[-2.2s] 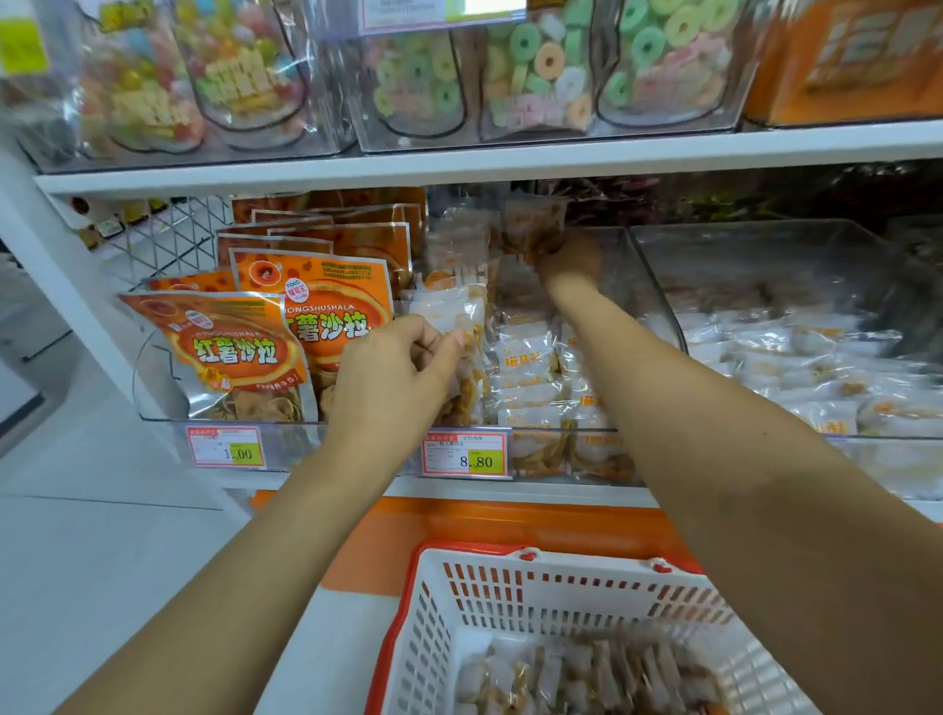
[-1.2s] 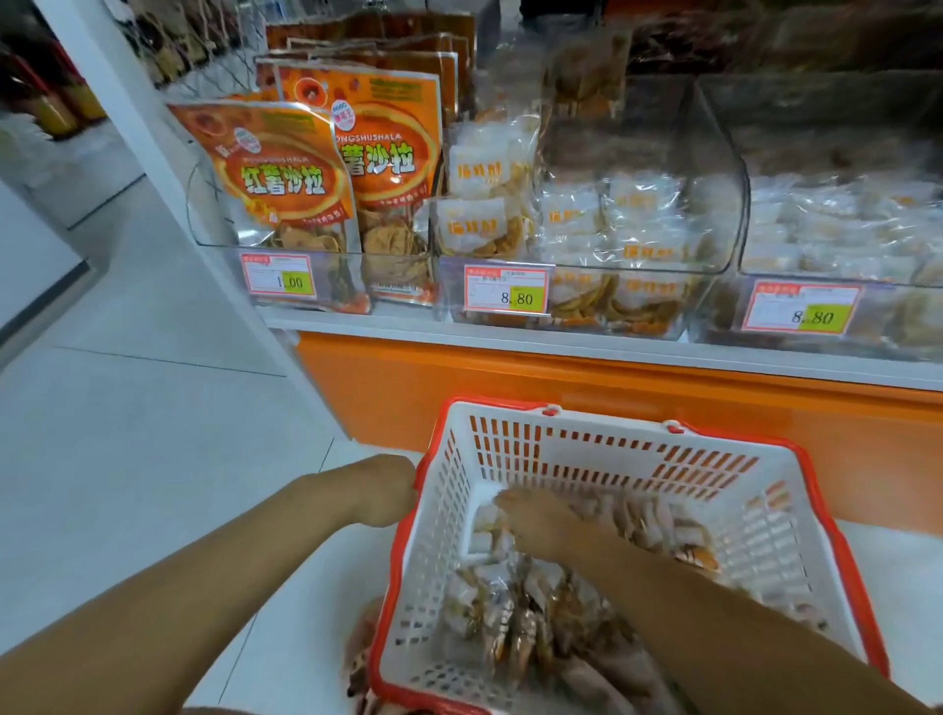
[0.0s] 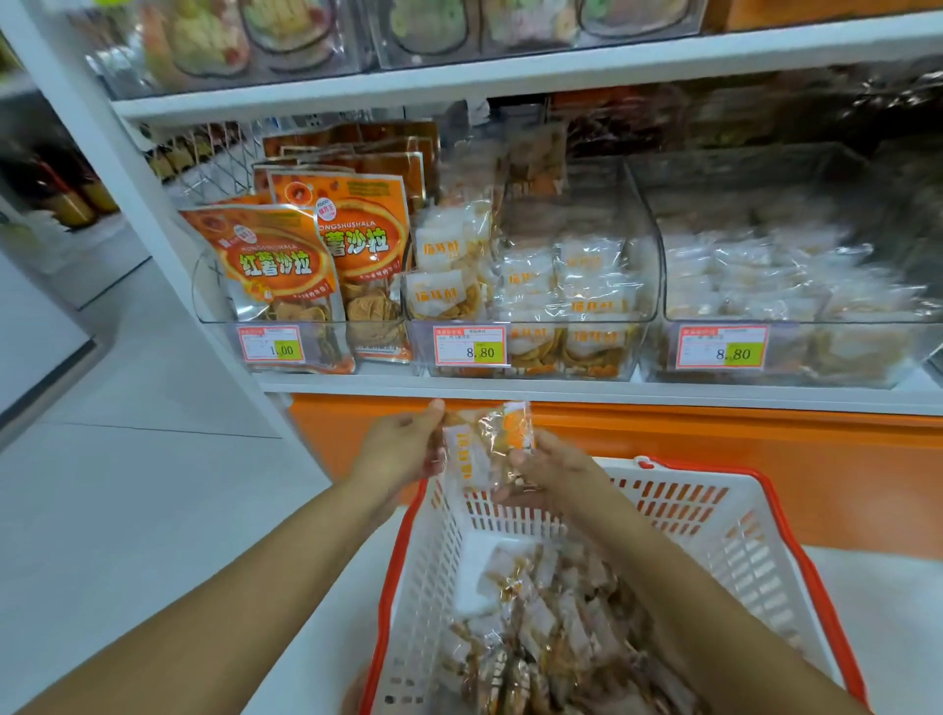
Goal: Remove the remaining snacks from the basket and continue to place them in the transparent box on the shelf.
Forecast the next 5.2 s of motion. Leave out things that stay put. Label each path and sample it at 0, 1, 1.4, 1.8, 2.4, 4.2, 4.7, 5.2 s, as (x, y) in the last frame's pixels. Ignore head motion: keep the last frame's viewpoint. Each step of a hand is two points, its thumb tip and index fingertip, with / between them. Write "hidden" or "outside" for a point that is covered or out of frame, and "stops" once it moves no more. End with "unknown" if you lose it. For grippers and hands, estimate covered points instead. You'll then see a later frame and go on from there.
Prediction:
small clear snack packet: (488, 445) (531, 282) (559, 156) (543, 157) (540, 158) (537, 169) stops
small clear snack packet: hidden hidden hidden hidden hidden hidden (501, 458) (542, 428)
left hand: (446, 401)/(460, 432) (443, 198)/(465, 236) (457, 267)/(451, 289) (458, 266)/(452, 287) (457, 279)/(455, 292) (396, 534)/(392, 529) (457, 411)/(462, 455) (495, 351)/(485, 408)
right hand: (505, 452)/(491, 446) (545, 283)/(560, 300) (570, 179)/(568, 182) (543, 167)/(552, 179) (553, 174)/(575, 158) (527, 569)/(496, 552) (520, 452)/(509, 454) (597, 375)/(539, 395)

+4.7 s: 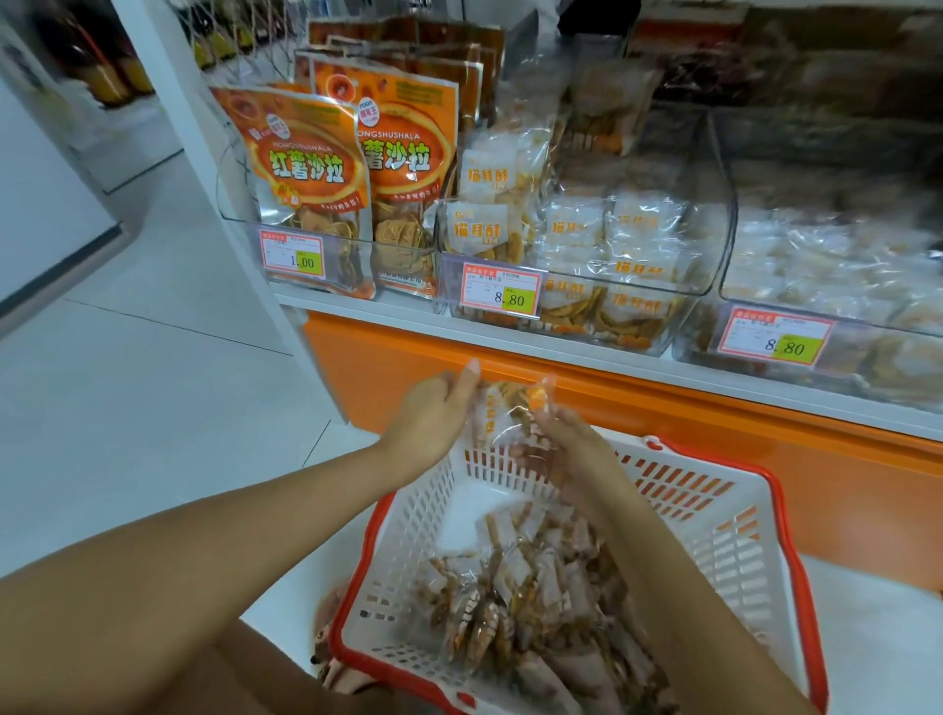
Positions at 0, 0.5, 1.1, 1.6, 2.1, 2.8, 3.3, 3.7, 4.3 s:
small clear snack packet: (511, 414) (565, 391) (557, 288) (620, 114) (610, 107) stops
left hand: (475, 358)/(472, 404) (529, 301)/(506, 359) (563, 173)/(547, 215) (495, 199)/(500, 207) (496, 198)/(501, 202) (480, 214)/(485, 230) (410, 463)/(382, 481) (406, 478)/(397, 489) (489, 440)/(451, 424)
right hand: (532, 412)/(520, 412) (635, 345)/(567, 356) (572, 296)/(592, 321) (622, 125)/(642, 144) (600, 134)/(616, 128) (594, 145)/(600, 151) (510, 513)/(501, 495) (533, 574)/(499, 550) (559, 459)/(556, 454)

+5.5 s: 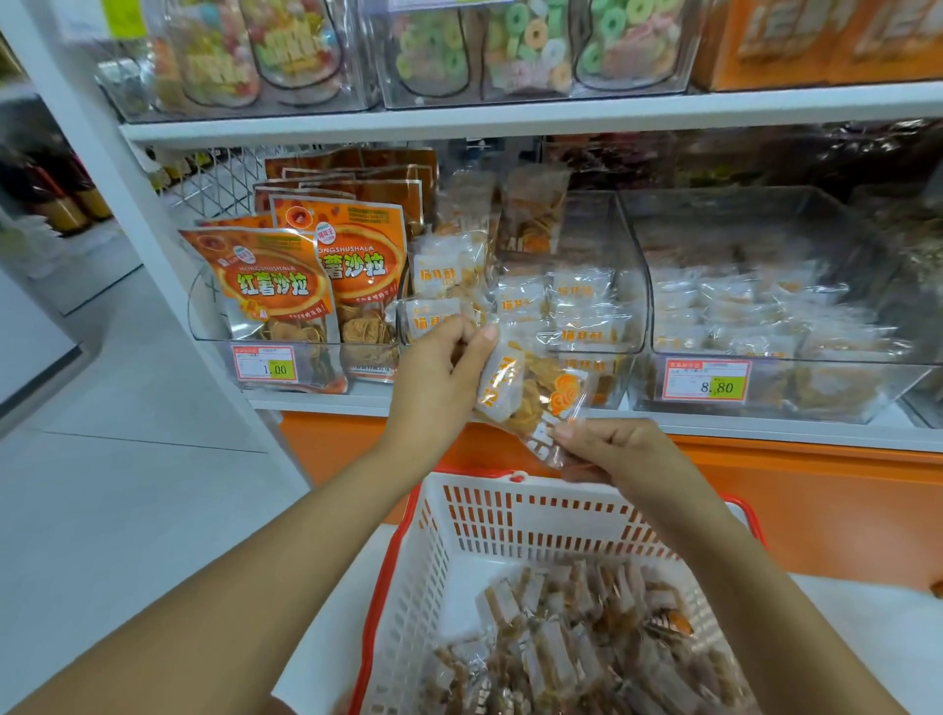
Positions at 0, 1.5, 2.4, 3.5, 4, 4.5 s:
small clear snack packet: (530, 398) (531, 210) (531, 222) stops
small clear snack packet: hidden hidden hidden hidden (513, 499) (538, 451)
left hand: (493, 325)/(475, 369) (441, 304)/(446, 300) (424, 492)/(408, 520) (418, 567)/(399, 574) (459, 462)/(476, 501) (495, 372)/(489, 433)
right hand: (550, 427)/(542, 457) (536, 234)/(552, 243) (503, 487)/(535, 500) (562, 649)/(551, 652) (536, 472)/(518, 498) (579, 424)/(570, 465)

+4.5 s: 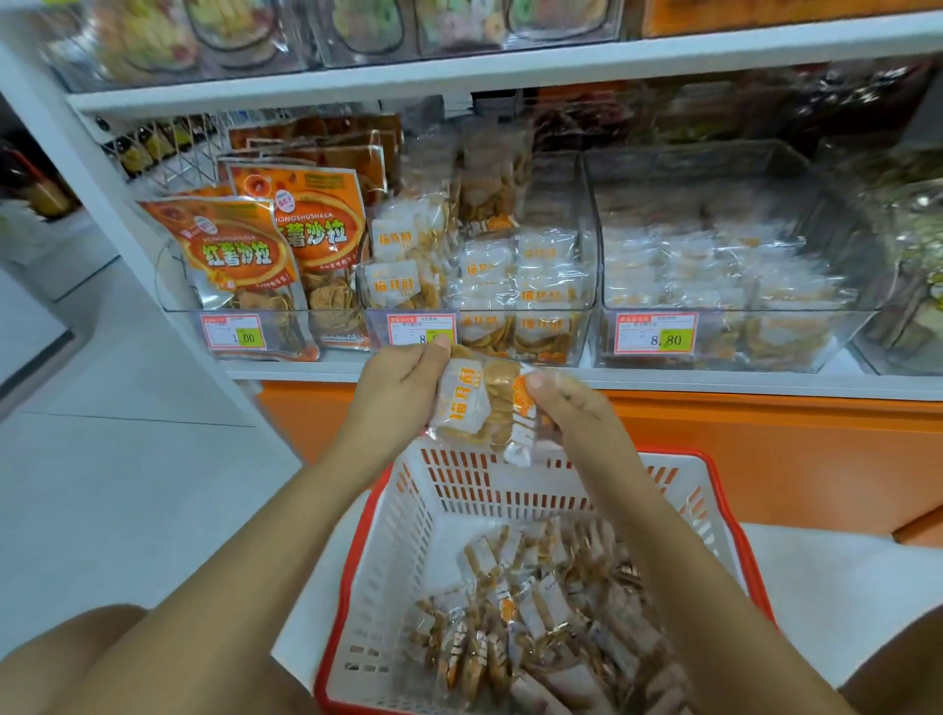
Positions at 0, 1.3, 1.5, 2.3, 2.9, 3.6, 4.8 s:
small clear snack packet: (485, 404) (491, 190) stops
left hand: (444, 330)/(442, 390) (406, 276)/(414, 274) (405, 275)/(415, 271) (401, 470)/(384, 493) (355, 529)/(360, 537) (366, 534)/(362, 545) (465, 323)/(464, 347)
right hand: (524, 377)/(517, 416) (494, 203)/(518, 205) (492, 203)/(515, 204) (488, 488)/(504, 497) (507, 569)/(471, 528) (517, 552)/(510, 565) (481, 395)/(483, 374)

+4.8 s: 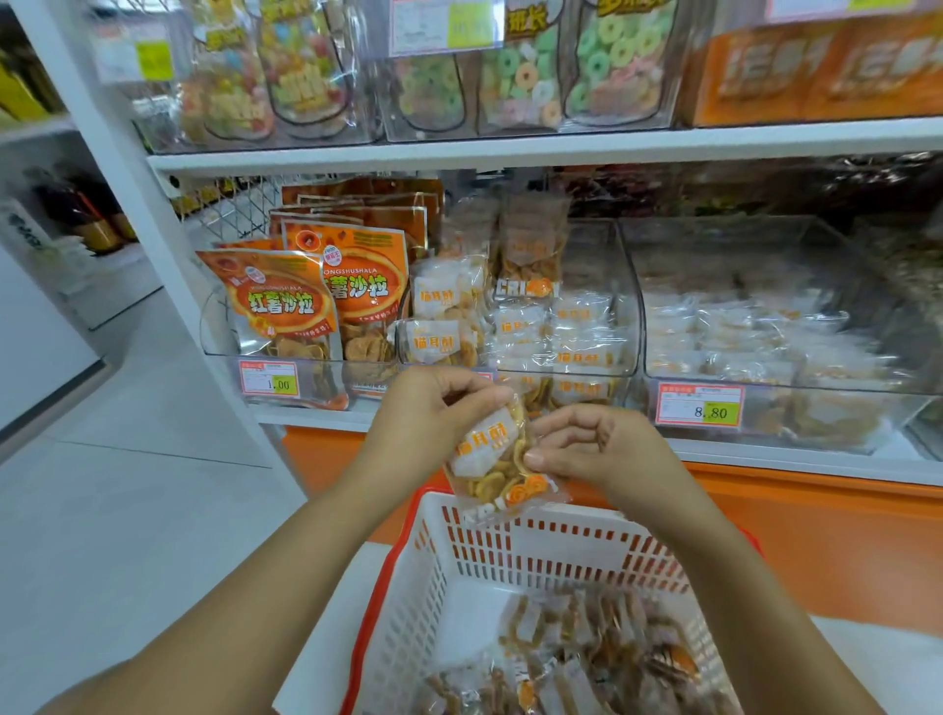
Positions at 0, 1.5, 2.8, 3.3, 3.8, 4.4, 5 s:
small clear snack packet: (498, 461) (524, 261) (532, 280) stops
small clear snack packet: hidden hidden hidden (547, 672) (509, 569) (542, 528) (581, 297)
left hand: (510, 387)/(508, 412) (435, 337)/(441, 336) (410, 578)/(387, 582) (417, 584)/(390, 602) (495, 568)/(477, 591) (537, 486)/(527, 507) (456, 331)/(453, 316)
right hand: (526, 466)/(526, 441) (547, 272)/(548, 263) (580, 699)/(537, 655) (562, 678)/(561, 677) (543, 557)/(523, 524) (582, 524)/(563, 487) (576, 290)/(593, 323)

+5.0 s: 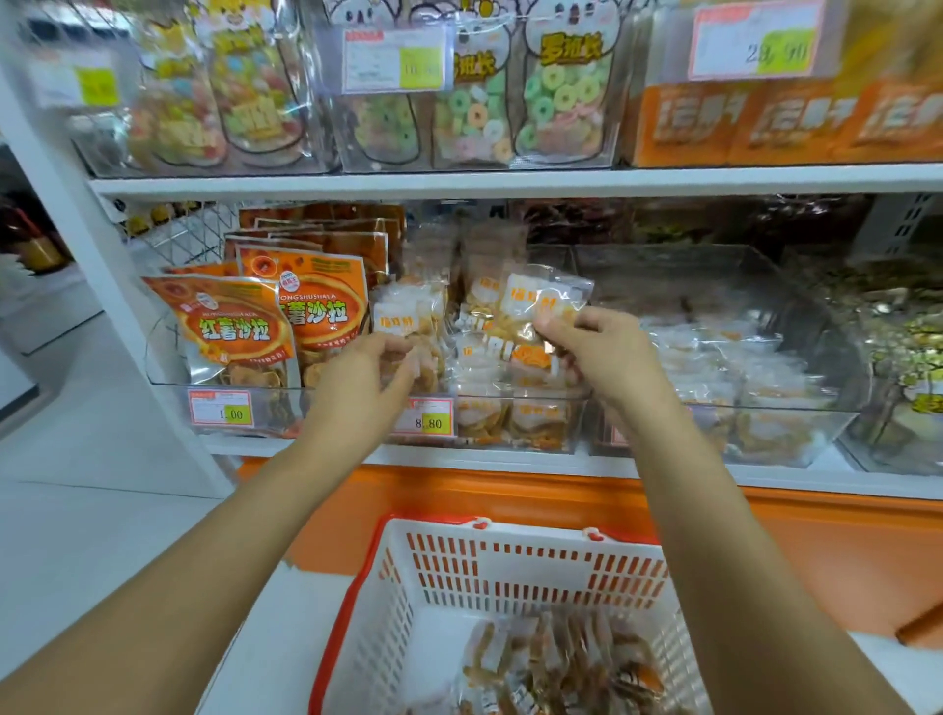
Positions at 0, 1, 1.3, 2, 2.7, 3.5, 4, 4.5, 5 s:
small clear snack packet: (536, 321) (481, 311) (474, 309) (476, 315) (476, 315) (476, 315) (476, 315) (476, 315) hidden
small clear snack packet: hidden hidden hidden hidden (475, 650) (505, 477) (489, 489) (505, 291) (472, 313)
left hand: (414, 356)/(411, 341) (398, 381)/(408, 351) (400, 382)/(408, 363) (364, 611)/(341, 632) (380, 607)/(351, 621) (476, 518)/(468, 522) (482, 429)/(479, 426) (409, 387)/(412, 365) (409, 379)/(412, 361)
right hand: (530, 315)/(547, 347) (479, 312)/(520, 301) (479, 297)/(501, 288) (509, 637)/(495, 626) (478, 664)/(482, 658) (544, 455)/(516, 471) (481, 495)/(483, 479) (497, 289)/(537, 309) (464, 314)/(499, 320)

